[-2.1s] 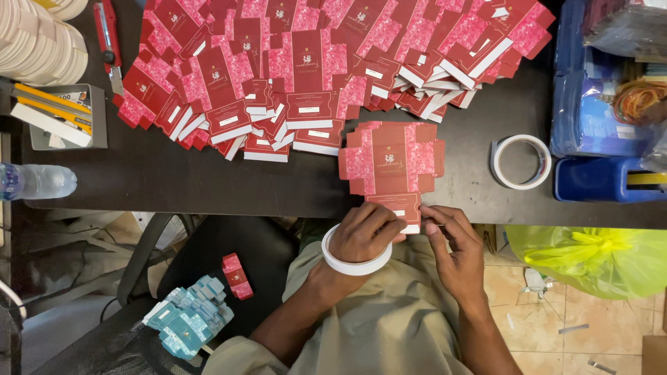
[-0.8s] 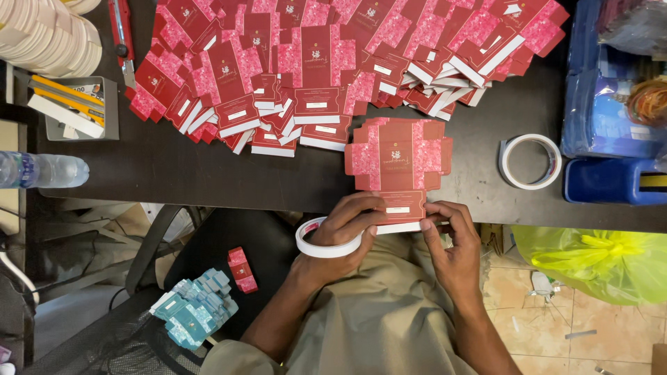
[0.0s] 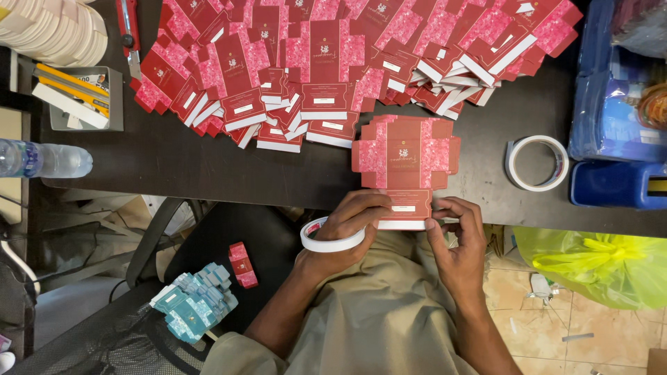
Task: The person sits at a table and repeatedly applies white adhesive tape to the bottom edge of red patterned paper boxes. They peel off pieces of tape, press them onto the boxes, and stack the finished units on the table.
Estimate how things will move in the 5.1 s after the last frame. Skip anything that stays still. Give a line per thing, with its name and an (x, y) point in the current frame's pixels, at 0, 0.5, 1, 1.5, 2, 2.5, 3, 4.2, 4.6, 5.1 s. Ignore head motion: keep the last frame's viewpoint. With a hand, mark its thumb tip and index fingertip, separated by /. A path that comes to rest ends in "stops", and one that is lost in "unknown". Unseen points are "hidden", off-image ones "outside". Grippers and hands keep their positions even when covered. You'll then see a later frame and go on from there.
white adhesive tape roll: (333, 234) (331, 231) (331, 233) (331, 234) (330, 235) (321, 245) (326, 240) (361, 241) (356, 241) (363, 246)
flat red patterned paper box: (403, 165) (402, 165) (400, 166) (399, 165) (399, 166) (398, 162) (399, 159) outside stops
left hand: (375, 218)/(393, 216) (373, 218)/(392, 214) (373, 219)/(392, 215) (372, 216)/(391, 214) (369, 223)/(389, 211) (361, 213)/(380, 201) (381, 214)/(392, 210) (400, 240)/(401, 191) (413, 227)/(415, 215) (412, 226)/(406, 224)
right hand: (430, 219)/(438, 202) (426, 217)/(439, 198) (424, 220)/(438, 200) (388, 215)/(391, 193) (382, 220)/(394, 190) (406, 211)/(393, 195) (437, 227)/(422, 199) (410, 235)/(402, 225) (439, 224)/(451, 214) (430, 229)/(431, 199)

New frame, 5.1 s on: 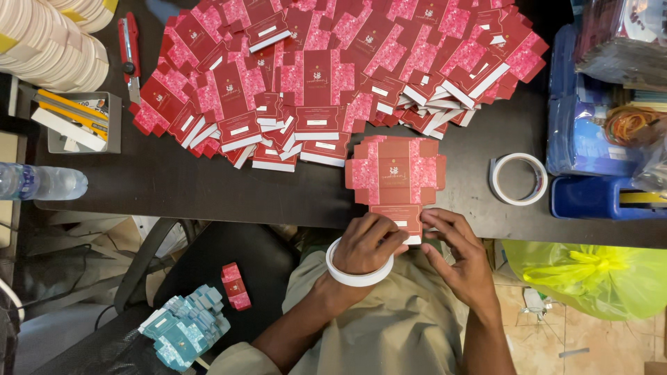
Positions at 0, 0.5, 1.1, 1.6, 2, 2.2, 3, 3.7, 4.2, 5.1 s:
white adhesive tape roll: (360, 261) (364, 264) (337, 247) (325, 246) (325, 246) (326, 248) (326, 246) (323, 268) (252, 219) (351, 253)
flat red patterned paper box: (394, 182) (395, 183) (395, 183) (394, 180) (394, 180) (394, 181) (395, 185) (393, 184) (310, 90) (242, 75)
left hand: (406, 241)/(401, 239) (408, 236)/(401, 242) (396, 246)/(390, 223) (368, 228)/(383, 220) (368, 228)/(383, 220) (369, 227)/(383, 219) (359, 233)/(384, 221) (367, 238)/(375, 217) (293, 176)/(296, 164) (383, 265)/(377, 193)
right hand: (424, 243)/(424, 214) (430, 244)/(421, 219) (422, 234)/(425, 216) (422, 233)/(425, 216) (419, 231)/(429, 211) (394, 225)/(402, 210) (379, 245)/(384, 215) (413, 235)/(394, 209) (439, 249)/(426, 225) (397, 261)/(390, 253)

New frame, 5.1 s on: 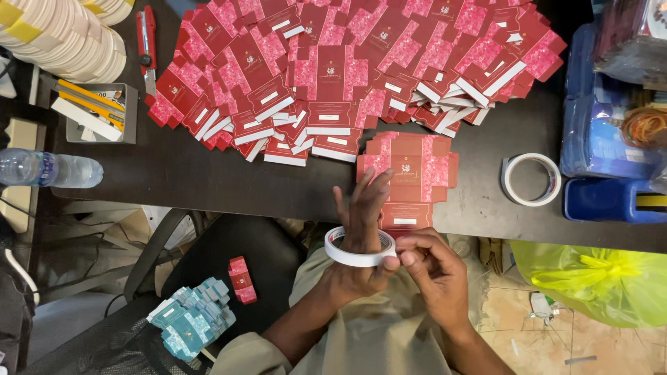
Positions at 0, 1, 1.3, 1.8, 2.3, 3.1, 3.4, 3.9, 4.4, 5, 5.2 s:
white adhesive tape roll: (360, 246) (366, 255) (369, 256) (371, 257) (330, 240) (332, 245) (336, 248) (329, 250) (341, 250) (235, 193) (280, 222)
flat red patterned paper box: (406, 177) (405, 177) (405, 178) (405, 178) (405, 177) (406, 178) (406, 178) (406, 177) (402, 178) (255, 93) (266, 104)
left hand: (392, 257)/(388, 187) (414, 239)/(416, 231) (416, 241)/(417, 232) (422, 239)/(414, 233) (376, 229)/(392, 225) (373, 228)/(391, 223) (375, 228)/(395, 226) (366, 234)/(390, 225) (388, 231)/(399, 208) (270, 155)/(243, 122) (309, 187)/(271, 154)
right hand: (405, 255)/(398, 248) (439, 242)/(440, 222) (428, 243)/(432, 221) (435, 235)/(434, 220) (431, 228)/(432, 221) (408, 224)/(416, 211) (389, 224)/(393, 204) (391, 241)/(400, 201) (418, 225)/(398, 208) (433, 249)/(419, 226) (418, 253)/(406, 240)

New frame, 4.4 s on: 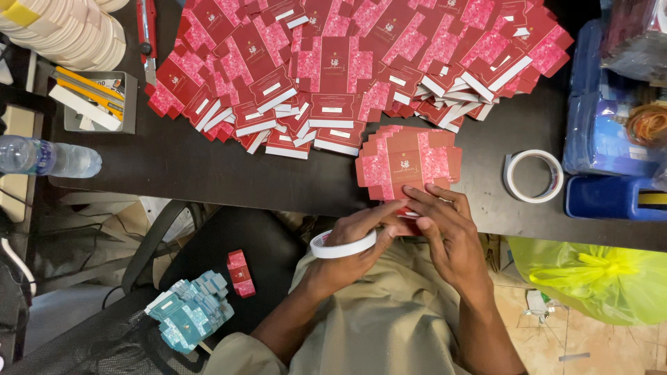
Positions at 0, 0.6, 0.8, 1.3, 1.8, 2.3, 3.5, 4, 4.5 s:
white adhesive tape roll: (343, 243) (237, 184) (282, 213) (357, 245) (365, 250) (367, 248) (334, 238) (337, 243) (337, 246)
flat red patterned paper box: (405, 172) (257, 83) (269, 97) stops
left hand: (391, 225)/(402, 201) (273, 146)/(246, 111) (312, 179)/(274, 145) (400, 237)/(400, 199) (418, 231)/(416, 226) (422, 232)/(410, 228) (380, 221)/(393, 218) (382, 220)/(395, 215) (374, 226)/(394, 213)
right hand: (421, 219)/(401, 202) (436, 243)/(423, 220) (421, 246)/(409, 234) (417, 243)/(412, 236) (447, 230)/(452, 206) (443, 232)/(439, 210) (432, 223)/(435, 211) (392, 222)/(404, 201) (395, 220)/(396, 201)

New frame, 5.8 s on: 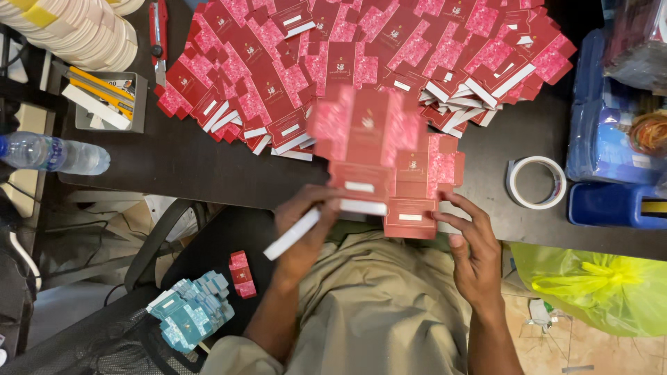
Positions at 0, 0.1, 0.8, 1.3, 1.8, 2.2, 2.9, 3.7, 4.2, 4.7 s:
white adhesive tape roll: (292, 233) (266, 204) (365, 240) (377, 234) (376, 239) (374, 240) (373, 238) (348, 227) (346, 228) (343, 231)
flat red patterned paper box: (366, 141) (318, 87) (238, 92) stops
left hand: (343, 203)/(348, 196) (309, 170)/(314, 160) (369, 242)/(395, 178) (420, 248)/(417, 221) (415, 227)/(418, 226) (407, 227)/(410, 230) (410, 231)/(408, 230) (386, 221)/(399, 212) (385, 219)/(399, 212) (375, 227)/(393, 211)
right hand: (453, 235)/(433, 212) (449, 238)/(430, 217) (404, 242)/(392, 225) (426, 235)/(426, 231) (454, 235)/(446, 225) (453, 230)/(449, 217) (436, 226)/(441, 212) (435, 225)/(439, 213) (392, 219)/(398, 200) (401, 219)/(401, 201)

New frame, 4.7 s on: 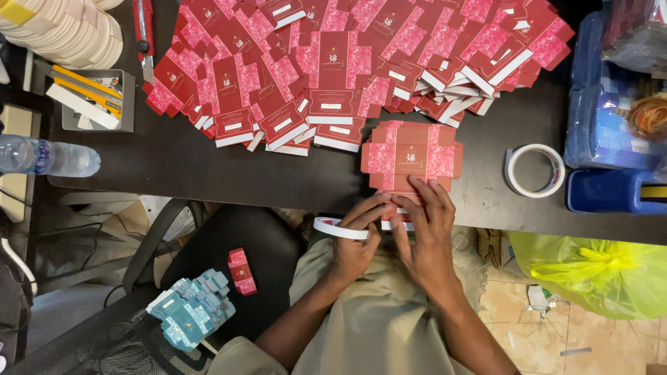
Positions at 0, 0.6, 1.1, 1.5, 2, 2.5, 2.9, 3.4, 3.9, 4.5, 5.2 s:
white adhesive tape roll: (341, 228) (338, 224) (341, 219) (243, 170) (368, 237) (367, 242) (372, 243) (370, 242) (371, 241) (340, 220) (340, 224)
flat red patterned paper box: (411, 169) (409, 166) (410, 167) (289, 28) stops
left hand: (373, 223)/(390, 207) (379, 214)/(396, 198) (394, 218)/(398, 206) (293, 143)/(266, 105) (407, 229)/(415, 204) (418, 235)/(421, 221) (418, 230)/(413, 227) (415, 228)/(411, 227) (415, 227)/(411, 226) (379, 217)/(399, 213) (383, 220)/(398, 216)
right hand: (398, 215)/(398, 197) (420, 210)/(400, 199) (430, 231)/(409, 204) (441, 233)/(426, 217) (418, 238)/(411, 227) (443, 235)/(442, 229) (448, 228)/(443, 209) (443, 229)/(439, 210) (435, 222)/(437, 210) (430, 219)/(438, 211) (388, 216)/(395, 192)

